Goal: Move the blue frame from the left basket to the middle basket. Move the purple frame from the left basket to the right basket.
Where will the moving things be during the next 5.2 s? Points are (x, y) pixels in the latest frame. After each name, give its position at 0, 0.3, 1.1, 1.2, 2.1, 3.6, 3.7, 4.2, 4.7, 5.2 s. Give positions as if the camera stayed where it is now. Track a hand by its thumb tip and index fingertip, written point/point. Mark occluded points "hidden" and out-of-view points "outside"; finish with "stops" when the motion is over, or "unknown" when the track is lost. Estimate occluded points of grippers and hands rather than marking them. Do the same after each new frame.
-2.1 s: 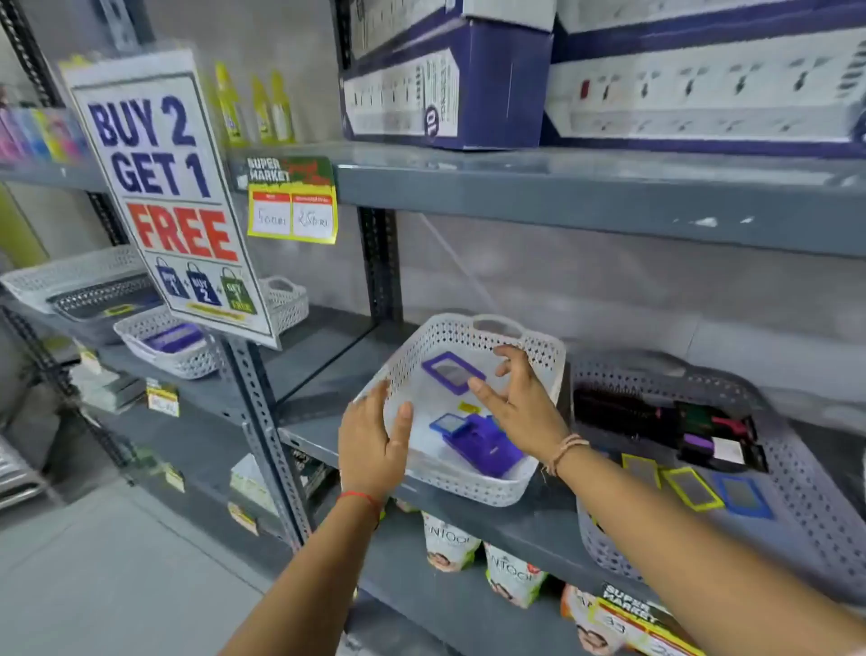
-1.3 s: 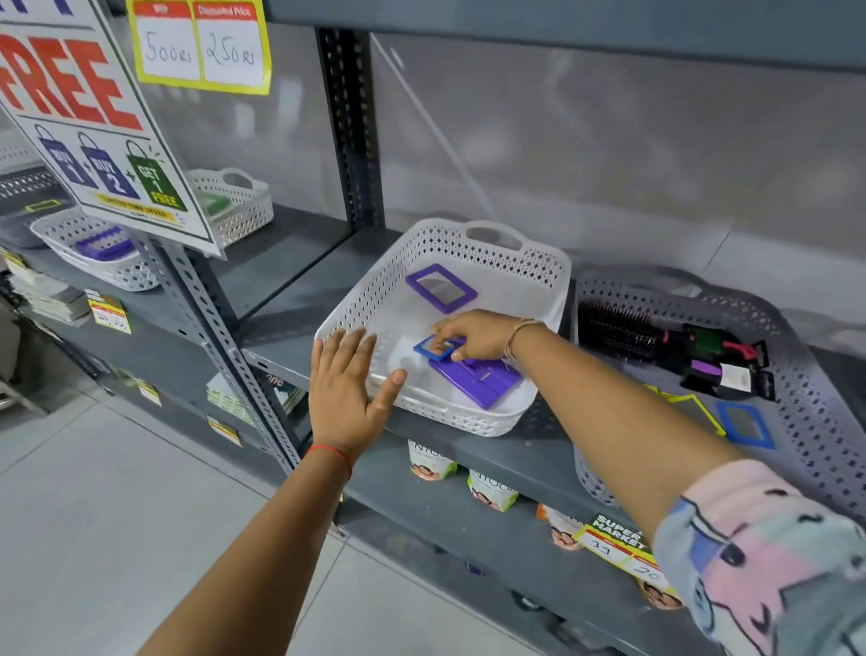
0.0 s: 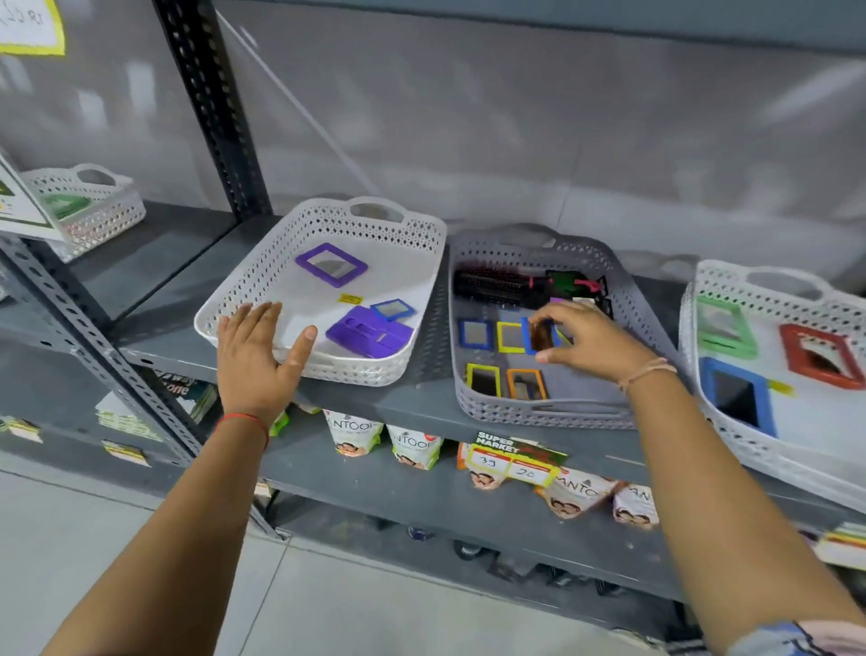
small blue frame: (541, 335) (574, 379) hidden hidden hidden (584, 385) stops
small blue frame: (392, 310) (392, 310) (392, 310) (392, 310) (406, 258) (608, 383) (606, 383) hidden hidden hidden
purple frame: (368, 333) (368, 333) (368, 333) (368, 333) (368, 333) (368, 333) (368, 333) (368, 333) (362, 338) (370, 312)
left hand: (311, 326)/(277, 306) (312, 328)/(279, 310) (311, 326)/(279, 307) (313, 327)/(282, 310) (319, 325)/(285, 306) (321, 329)/(285, 312) (320, 329)/(285, 312) (318, 329)/(284, 315) (292, 315)/(275, 307) (289, 315)/(279, 307)
right hand: (537, 357)/(531, 326) (580, 403)/(560, 365) (430, 295)/(402, 256) (406, 298)/(375, 272) (410, 279)/(410, 264) (626, 380)/(598, 364) (624, 377)/(599, 366) (489, 315)/(470, 259) (331, 357)/(366, 329) (378, 294)/(375, 290)

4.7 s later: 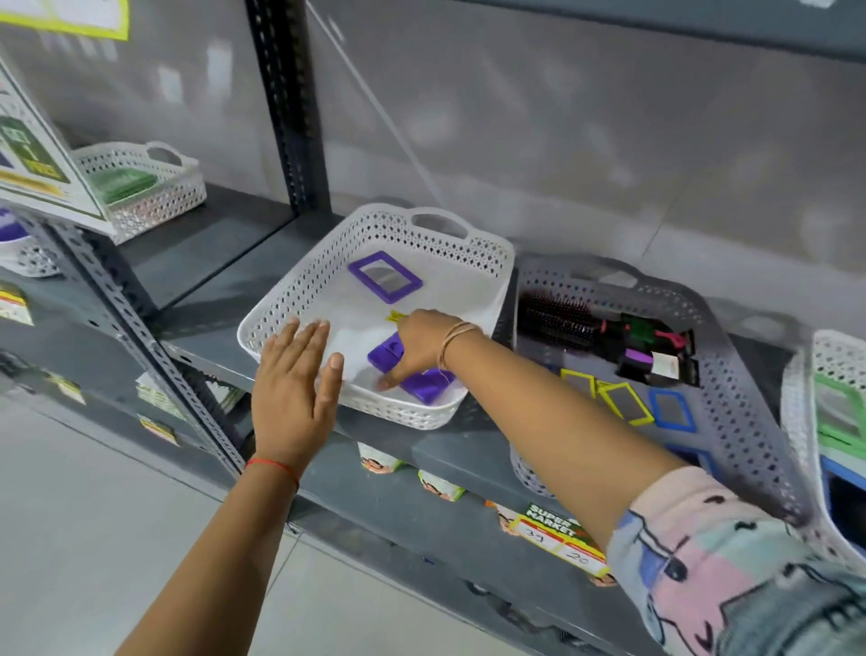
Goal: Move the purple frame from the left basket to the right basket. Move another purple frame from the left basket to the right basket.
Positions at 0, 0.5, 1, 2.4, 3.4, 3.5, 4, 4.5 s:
purple frame: (410, 369) (422, 340) (420, 357) (777, 408) outside outside outside outside
left hand: (342, 344)/(323, 326) (338, 344)/(327, 327) (339, 344)/(328, 328) (686, 487)/(622, 432) (690, 492)/(622, 441) (688, 491)/(621, 440) (694, 493)/(630, 440) (476, 393)/(441, 355)
right hand: (375, 387)/(415, 358) (432, 320)/(432, 318) (439, 376)/(417, 309) (765, 477)/(807, 357) outside outside outside (631, 371)/(651, 295)

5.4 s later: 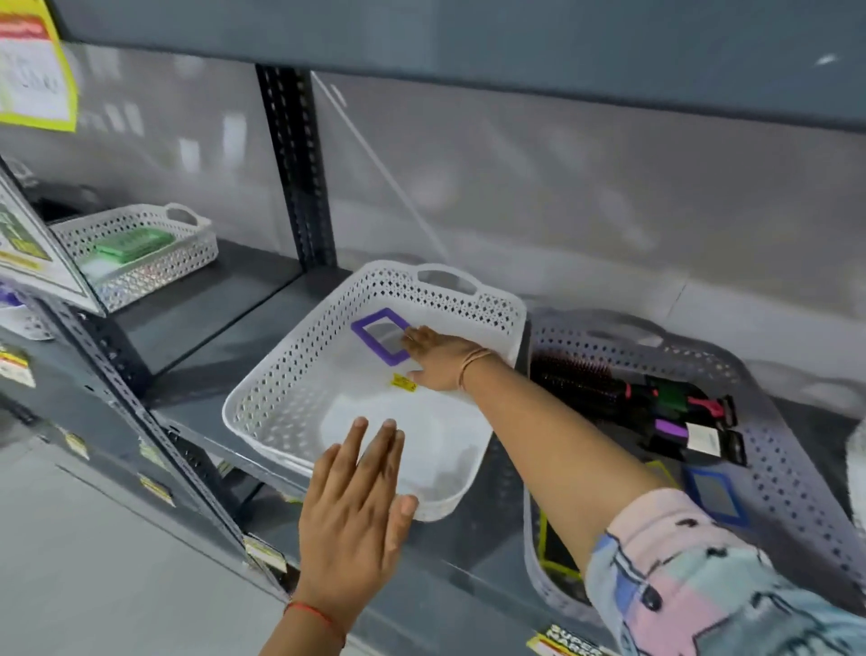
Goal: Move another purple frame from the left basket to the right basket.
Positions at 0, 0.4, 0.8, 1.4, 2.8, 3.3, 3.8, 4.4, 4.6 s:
purple frame: (386, 335) (428, 377) (427, 378) (565, 369) outside outside outside outside outside
left hand: (410, 472)/(399, 424) (409, 470)/(395, 424) (411, 471)/(397, 419) (417, 472)/(398, 425) outside/(710, 563) outside/(707, 559) stops
right hand: (408, 369)/(407, 332) (446, 391)/(439, 359) (450, 409)/(421, 339) (555, 433)/(581, 315) outside outside outside outside outside

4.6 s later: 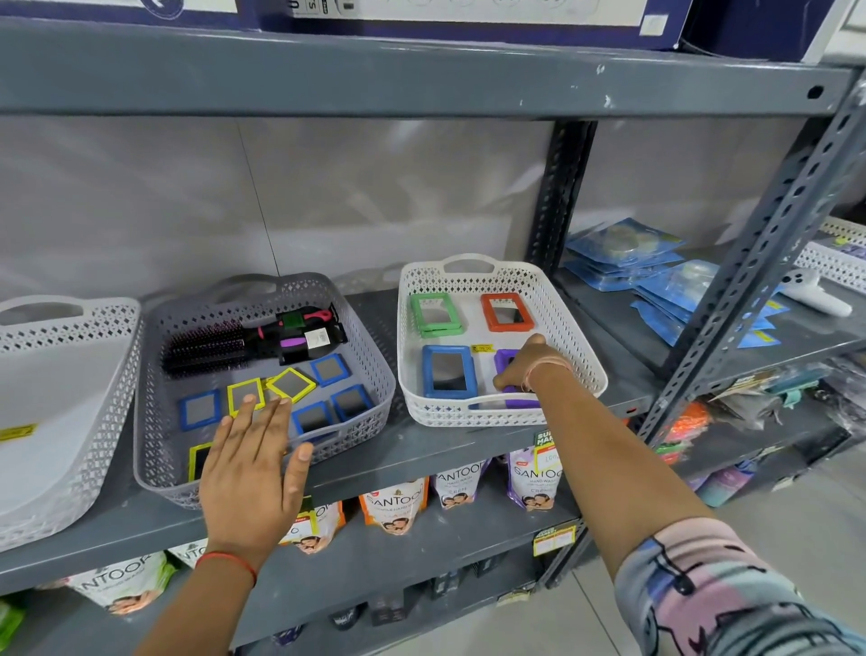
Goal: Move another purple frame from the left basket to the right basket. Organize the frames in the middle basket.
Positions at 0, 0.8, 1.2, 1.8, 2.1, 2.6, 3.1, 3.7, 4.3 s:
left hand: (304, 428)/(280, 407) (303, 425)/(277, 400) (236, 437)/(209, 425) (215, 437)/(198, 431) (214, 437)/(200, 433) (211, 438)/(200, 434) (212, 440)/(200, 435) (174, 429)/(182, 439) (192, 436)/(170, 406)
right hand: (497, 387)/(534, 350) (417, 319)/(445, 262) (314, 366)/(292, 319) (302, 386)/(293, 393) (286, 389)/(296, 388) (287, 391)/(294, 388) (270, 353)/(273, 348) (288, 412)/(317, 444) (266, 435)/(294, 416)

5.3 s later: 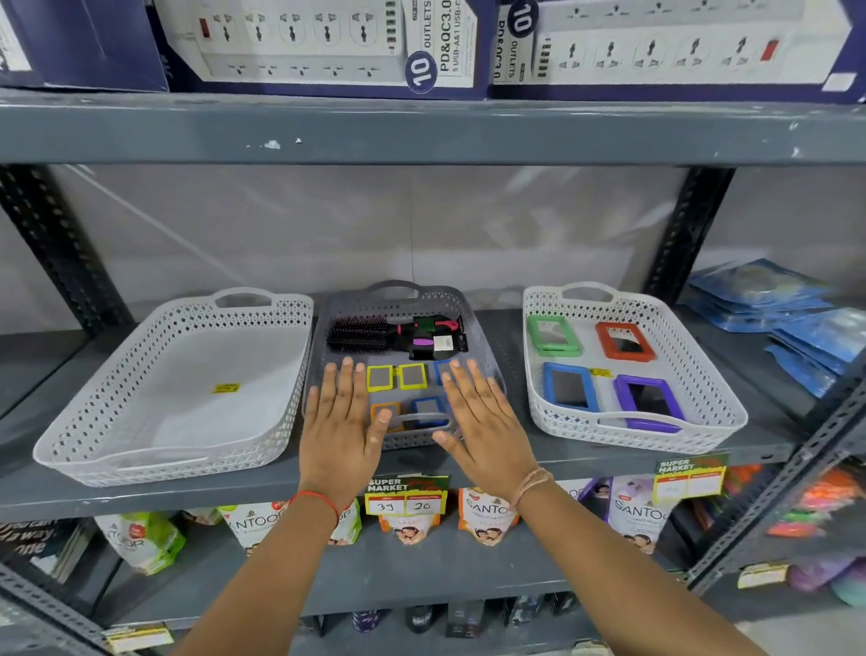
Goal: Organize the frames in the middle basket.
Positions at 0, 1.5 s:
left hand: (385, 402)/(357, 366) (608, 410)/(577, 365)
right hand: (437, 419)/(452, 366) (660, 414)/(657, 389)

